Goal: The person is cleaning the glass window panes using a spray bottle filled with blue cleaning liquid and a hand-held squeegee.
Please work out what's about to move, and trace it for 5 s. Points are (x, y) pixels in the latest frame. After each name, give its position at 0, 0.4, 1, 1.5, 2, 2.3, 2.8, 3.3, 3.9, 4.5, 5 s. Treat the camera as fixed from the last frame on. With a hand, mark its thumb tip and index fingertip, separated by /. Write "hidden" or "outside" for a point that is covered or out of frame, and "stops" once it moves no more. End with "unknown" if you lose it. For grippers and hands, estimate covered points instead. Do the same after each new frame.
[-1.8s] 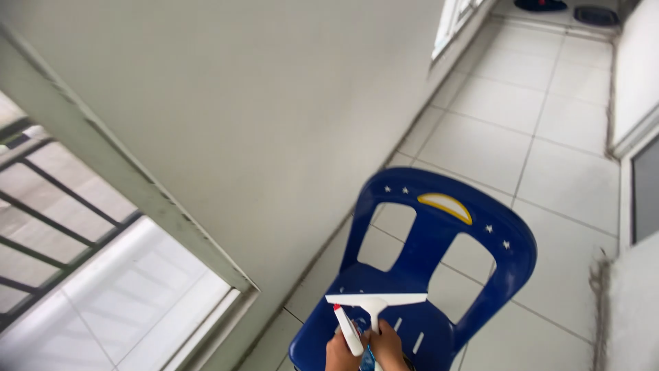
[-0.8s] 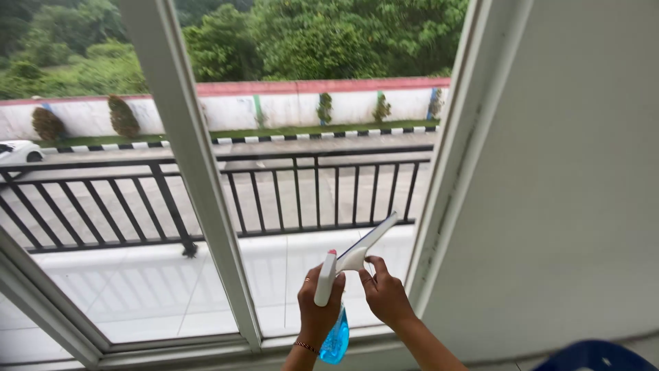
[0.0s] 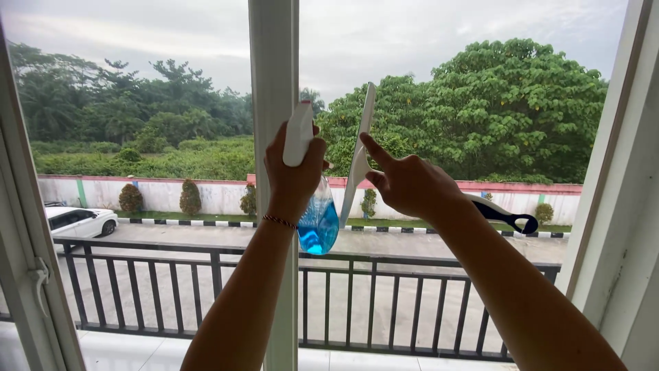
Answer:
spray bottle with blue liquid: (309, 183) (315, 139) (378, 159) (270, 215) (322, 245) (434, 243) (393, 269) (388, 312) (464, 292) (336, 284) (284, 263)
white and blue squeegee: (364, 168) (374, 140) (442, 161) (367, 179) (378, 202) (517, 197) (478, 217) (441, 231) (513, 233) (359, 224) (304, 206)
left hand: (319, 139)/(316, 124) (326, 98)/(328, 79) (398, 130)/(407, 99) (275, 189)/(275, 174) (335, 220)/(333, 202) (453, 222)/(459, 205) (406, 244)/(401, 227) (405, 285)/(401, 264) (473, 263)/(466, 246) (345, 253)/(336, 239) (302, 228)/(290, 221)
right hand: (369, 175)/(363, 140) (378, 148)/(372, 113) (447, 167)/(450, 127) (374, 189)/(365, 154) (383, 213)/(376, 180) (531, 208)/(521, 173) (488, 226)/(480, 194) (452, 238)/(437, 209) (526, 246)/(509, 216) (368, 232)/(355, 209) (309, 211)/(303, 185)

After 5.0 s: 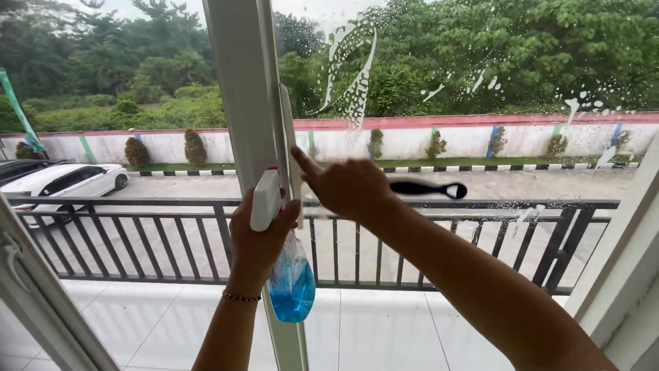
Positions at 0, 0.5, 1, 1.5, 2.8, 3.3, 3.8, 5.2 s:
spray bottle with blue liquid: (281, 247) (275, 207) (264, 187) (263, 178) (285, 172) (294, 180) (335, 195) (284, 222)
white and blue squeegee: (303, 172) (299, 85) outside outside outside outside (422, 1) (328, 108)
left hand: (300, 202)/(285, 193) (291, 156)/(282, 150) (270, 139)/(270, 120) (268, 130)/(269, 115) (301, 130)/(304, 119) (310, 146)/(314, 125) (361, 159)/(363, 148) (296, 189)/(299, 175)
right hand: (309, 178)/(299, 145) (301, 79)/(305, 54) outside outside outside outside outside (331, 112)/(331, 87)

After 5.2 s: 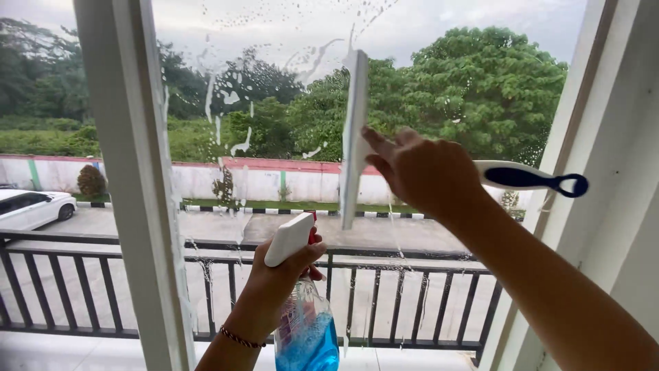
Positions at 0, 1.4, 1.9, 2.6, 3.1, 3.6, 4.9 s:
spray bottle with blue liquid: (302, 294) (280, 312) (291, 333) (340, 359) outside outside outside
white and blue squeegee: (362, 147) (379, 184) (389, 181) (530, 194) (308, 259) (261, 306) (498, 255)
left hand: (321, 250)/(318, 228) (295, 264)/(285, 235) (303, 293)/(291, 263) (351, 321)/(337, 285) (298, 354)/(286, 326) outside/(235, 356) (464, 361)/(448, 330)
right hand: (370, 152)/(364, 124) (390, 190)/(389, 159) (405, 185)/(398, 163) (544, 204)/(557, 182) (311, 266)/(309, 234) (265, 312)/(255, 283) (520, 261)/(511, 233)

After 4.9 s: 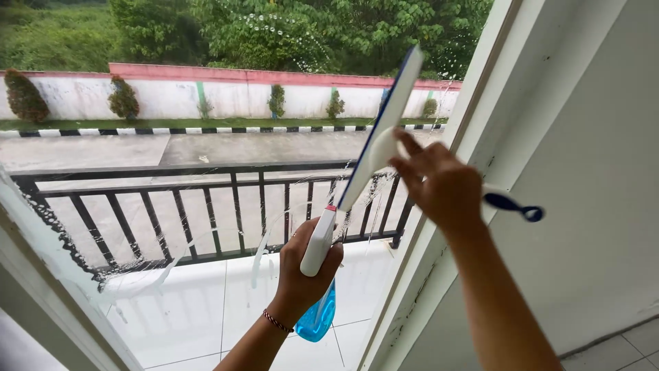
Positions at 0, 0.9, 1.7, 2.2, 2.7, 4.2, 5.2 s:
spray bottle with blue liquid: (316, 276) (275, 306) (59, 163) (51, 131) (42, 115) (47, 101) (225, 102)
white and blue squeegee: (385, 149) (329, 199) outside outside outside outside outside
left hand: (343, 247)/(333, 223) (300, 272)/(290, 251) (58, 96)/(58, 85) (44, 66)/(50, 42) (41, 53)/(49, 20) (27, 26)/outside (250, 56)/(252, 48)
right hand: (402, 154)/(400, 127) (340, 210)/(338, 181) outside outside outside outside outside

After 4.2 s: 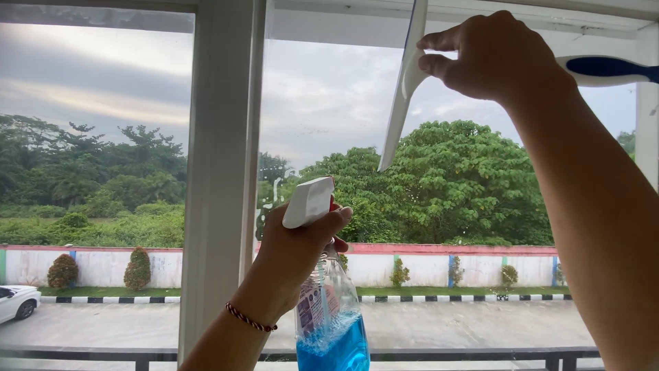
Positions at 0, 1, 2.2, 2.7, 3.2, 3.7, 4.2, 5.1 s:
spray bottle with blue liquid: (325, 278) (487, 278) (412, 277) (375, 284) (481, 293) (567, 307) (564, 352) outside
white and blue squeegee: (415, 70) (618, 58) (391, 133) (386, 138) (541, 133) (640, 128) (627, 251) (368, 249)
left hand: (345, 217)/(338, 193) (524, 233)/(507, 225) (432, 232)/(415, 220) (396, 236)/(384, 226) (506, 246)/(484, 229) (592, 260)/(572, 253) (587, 307)/(564, 295) (386, 329)/(366, 302)
right hand: (425, 59)/(433, 43) (638, 53)/(645, 48) (399, 133)/(394, 107) (397, 138)/(394, 113) (555, 133)/(556, 110) outside (651, 255)/(653, 253) (370, 254)/(365, 223)

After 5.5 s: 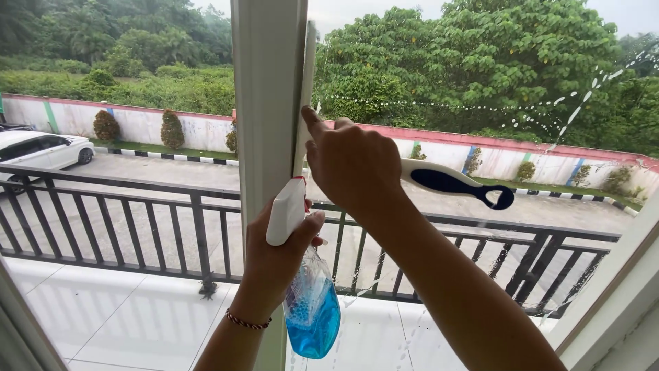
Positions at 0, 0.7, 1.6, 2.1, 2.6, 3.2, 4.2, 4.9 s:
spray bottle with blue liquid: (305, 269) (425, 286) outside (342, 361) (279, 360) (310, 357) outside outside
white and blue squeegee: (311, 132) (558, 132) (567, 298) (363, 263) (292, 260) (326, 265) (583, 336) (391, 355)
left hand: (323, 212)/(310, 194) (460, 229)/(435, 208) (540, 345)/(515, 317) (357, 323)/(336, 290) (296, 319)/(276, 293) (325, 320)/(304, 288) outside/(521, 365) outside/(358, 368)
right hand: (312, 146)/(307, 114) (570, 150)/(568, 116) (580, 314)/(595, 304) (365, 274)/(366, 240) (298, 267)/(295, 236) (332, 278)/(326, 246) (594, 360)/(608, 339) outside/(402, 337)

